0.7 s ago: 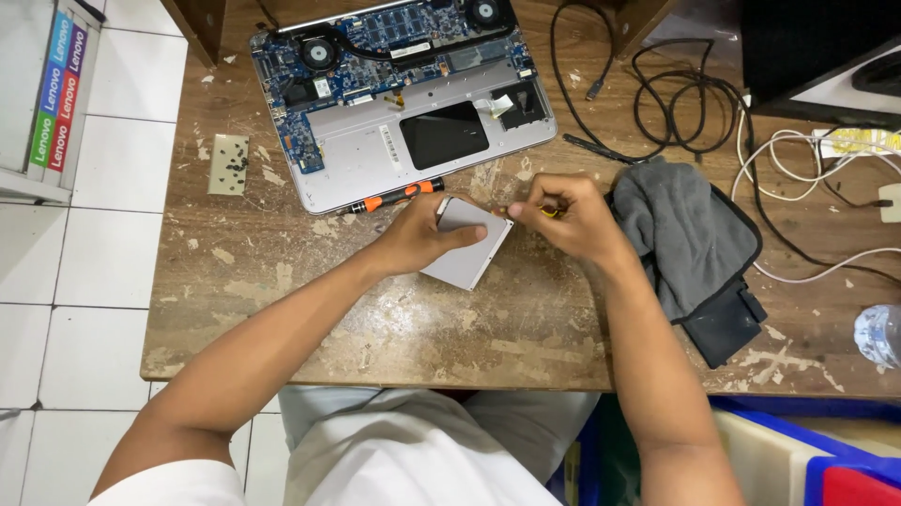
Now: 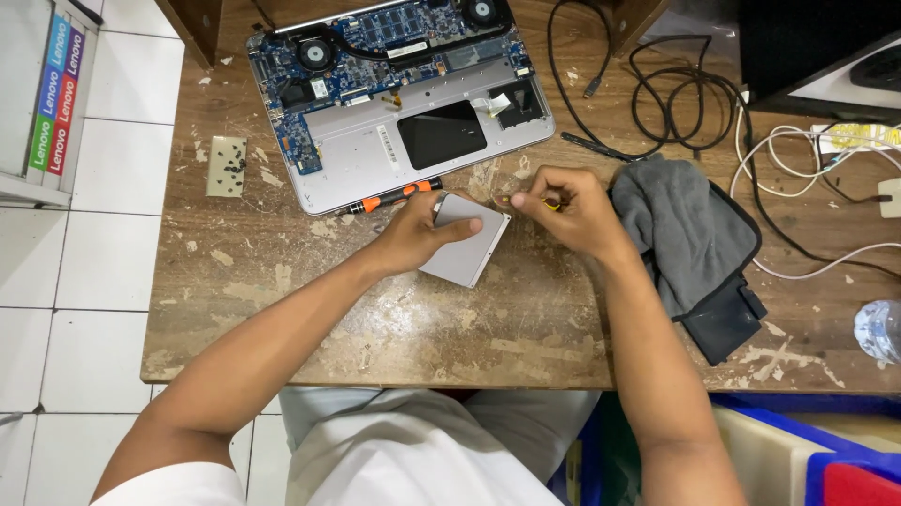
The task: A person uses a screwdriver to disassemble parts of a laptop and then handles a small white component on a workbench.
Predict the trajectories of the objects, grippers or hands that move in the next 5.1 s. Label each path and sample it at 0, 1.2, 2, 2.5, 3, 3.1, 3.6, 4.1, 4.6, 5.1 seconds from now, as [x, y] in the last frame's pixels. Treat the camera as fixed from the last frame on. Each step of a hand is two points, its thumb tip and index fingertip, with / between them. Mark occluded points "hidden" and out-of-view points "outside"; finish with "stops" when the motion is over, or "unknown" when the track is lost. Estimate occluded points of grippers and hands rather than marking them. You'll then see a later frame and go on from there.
silver-white rectangular touchpad plate: [466, 242] [464, 241] [468, 242] [462, 239] [455, 222] [455, 225] [461, 232] [453, 217] [460, 231] [460, 235]
left hand: [480, 228]/[481, 225] [479, 229]/[479, 224] [487, 244]/[482, 227] [484, 238]/[480, 220] [473, 211]/[467, 202] [476, 214]/[469, 206] [481, 224]/[478, 215] [470, 200]/[462, 190] [482, 225]/[474, 209] [481, 227]/[479, 216]
right hand: [510, 202]/[528, 210] [513, 197]/[531, 208] [517, 195]/[531, 207] [514, 195]/[531, 207] [497, 195]/[513, 218] [500, 192]/[515, 218] [499, 192]/[515, 217] [495, 205]/[512, 228] stops

